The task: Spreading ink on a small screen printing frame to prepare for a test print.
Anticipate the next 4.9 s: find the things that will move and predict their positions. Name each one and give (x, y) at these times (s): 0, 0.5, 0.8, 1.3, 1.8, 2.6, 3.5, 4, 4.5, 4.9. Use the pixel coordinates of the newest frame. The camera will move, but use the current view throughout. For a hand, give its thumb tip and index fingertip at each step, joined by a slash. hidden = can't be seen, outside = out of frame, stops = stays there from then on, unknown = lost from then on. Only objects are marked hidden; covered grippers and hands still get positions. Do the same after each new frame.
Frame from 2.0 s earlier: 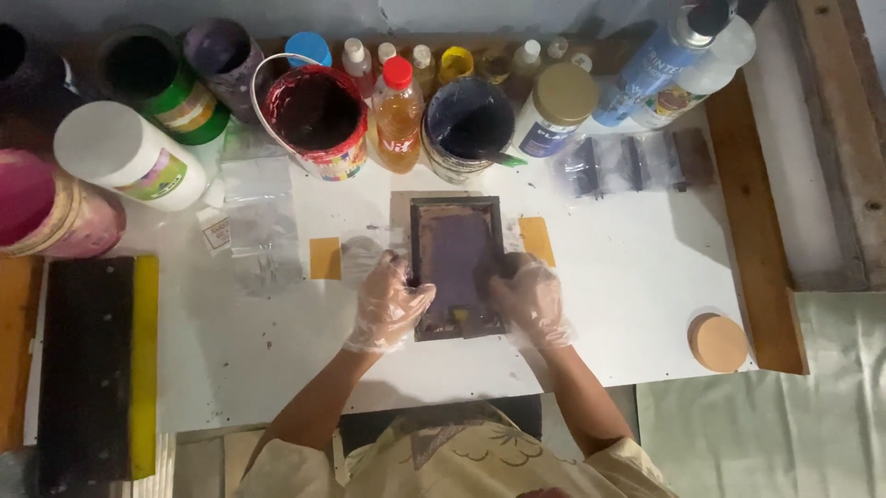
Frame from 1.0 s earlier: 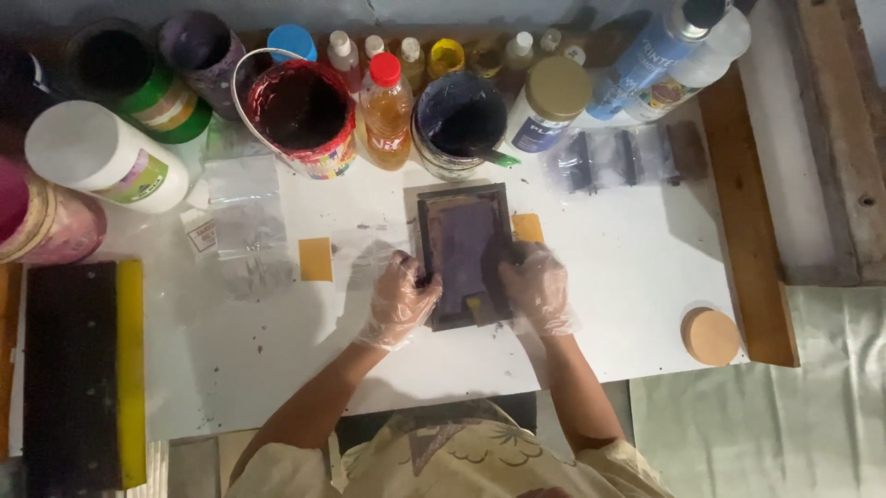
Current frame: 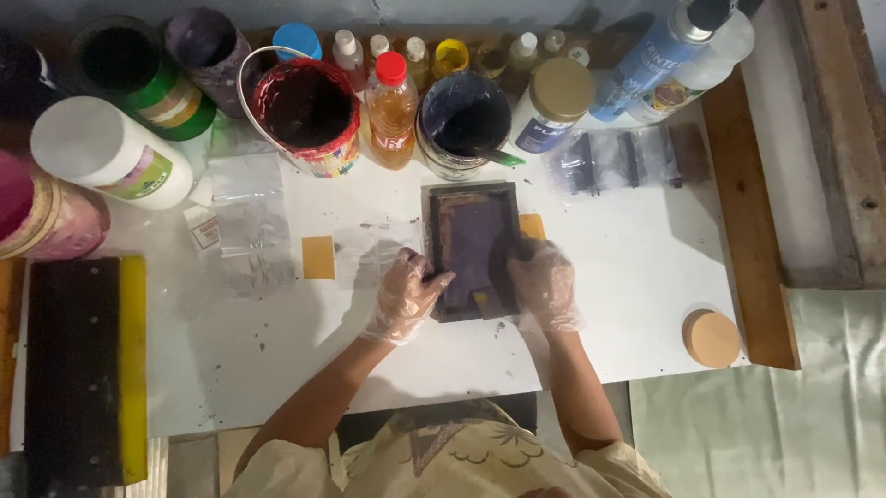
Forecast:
green-handled ink spatula: (496, 155) (496, 155) (496, 155) (503, 149) (534, 142) (546, 155) (558, 198) (550, 200) (548, 201) (561, 199)
left hand: (451, 274)/(426, 276) (451, 276)/(427, 273) (474, 321)/(469, 282) (479, 339)/(449, 243) (472, 336)/(442, 240) stops
right hand: (511, 256)/(518, 245) (539, 234)/(542, 236) (514, 221)/(538, 198) (487, 155)/(489, 141) (563, 143)/(545, 139) (580, 148)/(564, 152) (611, 179)/(587, 196) (590, 180)/(576, 193) (586, 177)/(569, 193) (620, 184)/(604, 193)

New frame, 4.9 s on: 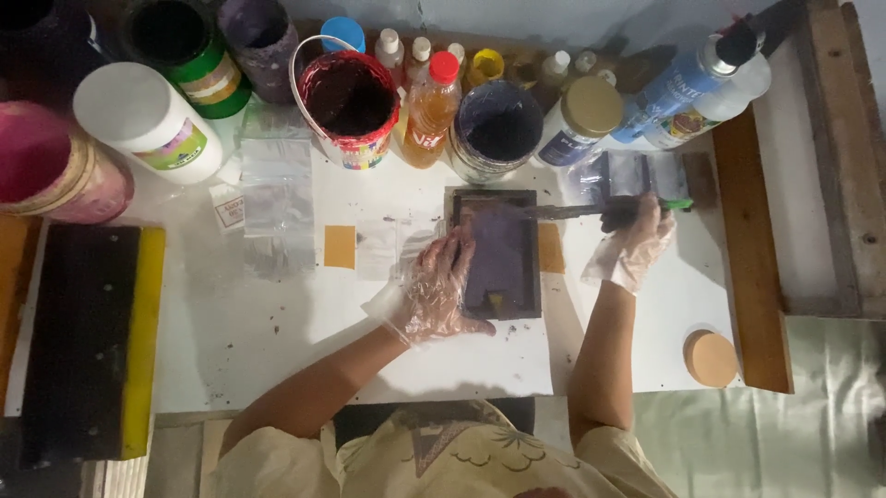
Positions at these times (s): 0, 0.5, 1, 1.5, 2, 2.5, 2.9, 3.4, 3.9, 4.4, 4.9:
green-handled ink spatula: (588, 210) (566, 148) (529, 156) stops
small ink-stained yellow squeegee: (496, 302) (496, 302) (496, 302) (501, 292) (507, 282) (526, 212) (510, 216) (505, 224) (505, 240) (504, 254) (501, 277)
left hand: (489, 337)/(471, 240) (493, 336)/(472, 238) (489, 333)/(468, 237) (494, 312)/(478, 236) (492, 330)/(473, 236) (492, 317)/(469, 237) (490, 320)/(471, 234) (498, 315)/(470, 232) (490, 292)/(477, 229) (491, 317)/(470, 232) (494, 312)/(474, 233)
right hand: (656, 197)/(638, 206) (623, 158)/(608, 154) (524, 177)/(546, 147) (506, 325)/(504, 280) (504, 286)/(504, 268) (520, 210)/(525, 198) (508, 217)/(510, 206) (506, 226)/(504, 218) (511, 243)/(507, 238) (514, 263)/(505, 257) (521, 287)/(510, 280)

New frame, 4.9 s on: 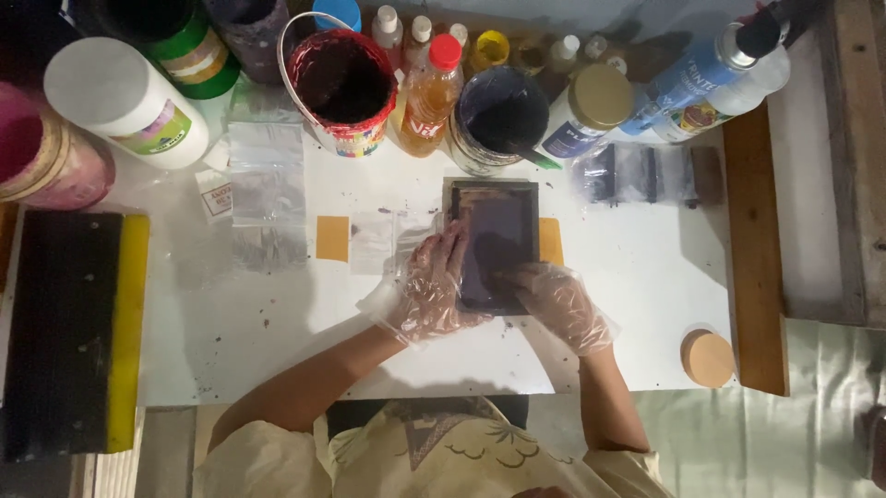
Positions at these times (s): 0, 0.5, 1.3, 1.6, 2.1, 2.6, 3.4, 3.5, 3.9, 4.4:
small ink-stained yellow squeegee: (498, 277) (503, 221) (502, 278) (526, 284) (520, 289) (511, 278) (502, 272) (495, 286) (517, 263) (502, 248)
right hand: (518, 289)/(507, 281) (505, 228)/(499, 217) (511, 292)/(502, 278) (522, 281)/(515, 274) (516, 290)/(511, 280) (509, 273)/(507, 273) (497, 276)/(497, 272) (484, 289)/(487, 283) (515, 265)/(513, 258) (504, 246)/(504, 245)

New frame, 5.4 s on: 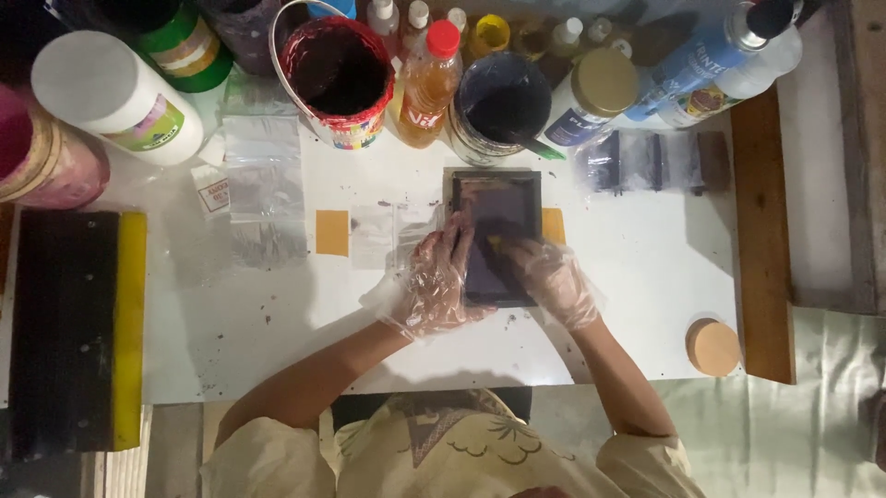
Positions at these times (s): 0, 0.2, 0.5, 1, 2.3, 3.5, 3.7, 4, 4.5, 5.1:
small ink-stained yellow squeegee: (496, 243) (494, 265) (509, 247) (508, 198) (493, 229) (520, 242) (511, 223) (502, 232) (500, 273) (508, 298)
right hand: (511, 260)/(500, 249) (512, 286)/(502, 274) (509, 250)/(507, 243) (516, 209)/(511, 199) (505, 239)/(500, 235) (519, 249)/(519, 242) (513, 227)/(512, 219) (518, 243)/(510, 239) (524, 290)/(513, 278) (513, 313)/(515, 302)

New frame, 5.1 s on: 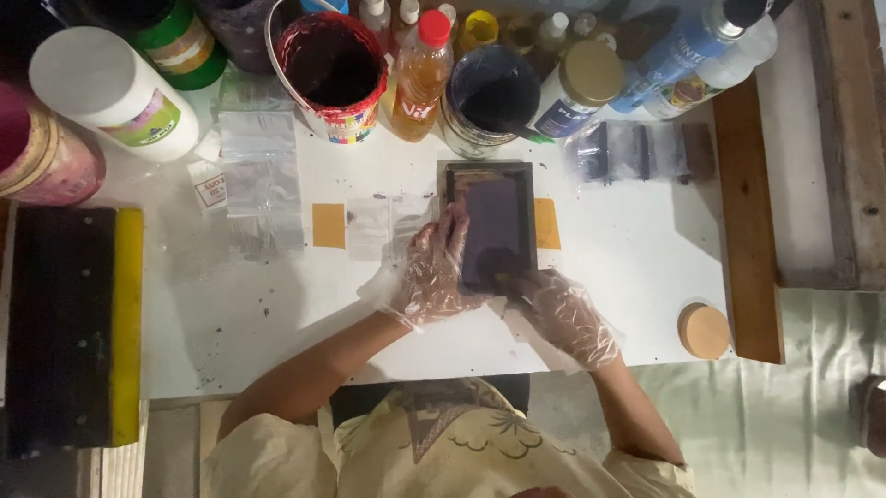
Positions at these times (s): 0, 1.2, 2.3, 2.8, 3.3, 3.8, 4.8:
small screen printing frame: (491, 228) (491, 228) (488, 233) (489, 232) (493, 231) (503, 230) (564, 228)
small ink-stained yellow squeegee: (504, 281) (454, 278) stops
left hand: (486, 294)/(468, 214) (497, 303)/(468, 213) (439, 266)/(441, 242) (439, 262)/(439, 234) (442, 258)/(443, 231) (441, 260)/(441, 233) (443, 252)/(442, 226)
right hand: (509, 297)/(510, 286) (536, 243)/(547, 235) (520, 237)/(533, 237) (524, 235)/(530, 235) (524, 234)/(531, 237) (537, 237)/(543, 238) (591, 245)/(601, 250)

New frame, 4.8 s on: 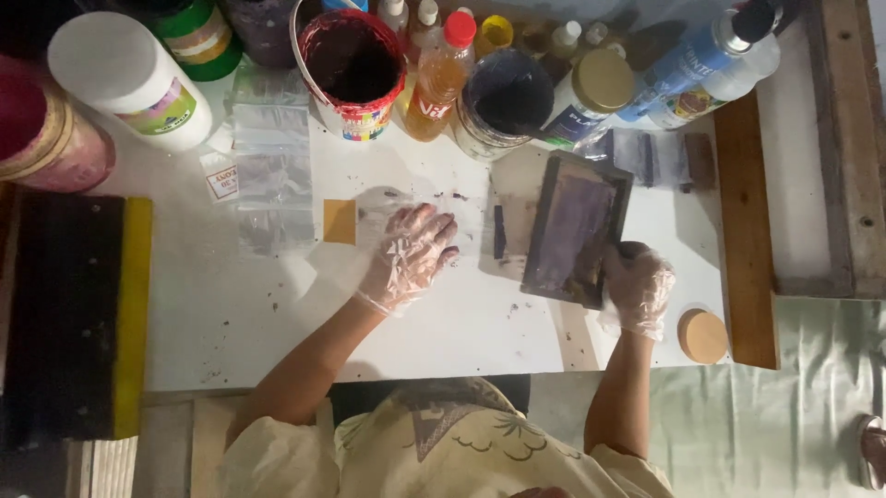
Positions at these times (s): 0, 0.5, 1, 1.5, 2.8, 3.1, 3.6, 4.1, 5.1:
small screen printing frame: (576, 230) (483, 233) (456, 231) (455, 229) stops
small ink-stained yellow squeegee: (574, 290) (574, 290) (574, 290) (574, 290) (574, 290) (574, 290) (574, 290) (473, 276) (464, 261)
left hand: (457, 250)/(456, 224) (449, 237)/(419, 242) (430, 231)/(402, 240) (428, 226)/(401, 242) (434, 225)/(402, 231) (423, 211)/(391, 210) (425, 291)/(406, 180) (425, 294)/(409, 192) (406, 245)/(421, 194)
right hand: (603, 246)/(611, 252) (513, 235)/(519, 236) (490, 242)/(494, 242) (486, 235)/(493, 236) (485, 232)/(495, 233) (495, 226)/(504, 228) (481, 278)/(488, 252) (476, 273)/(477, 269) (456, 260)/(461, 254)

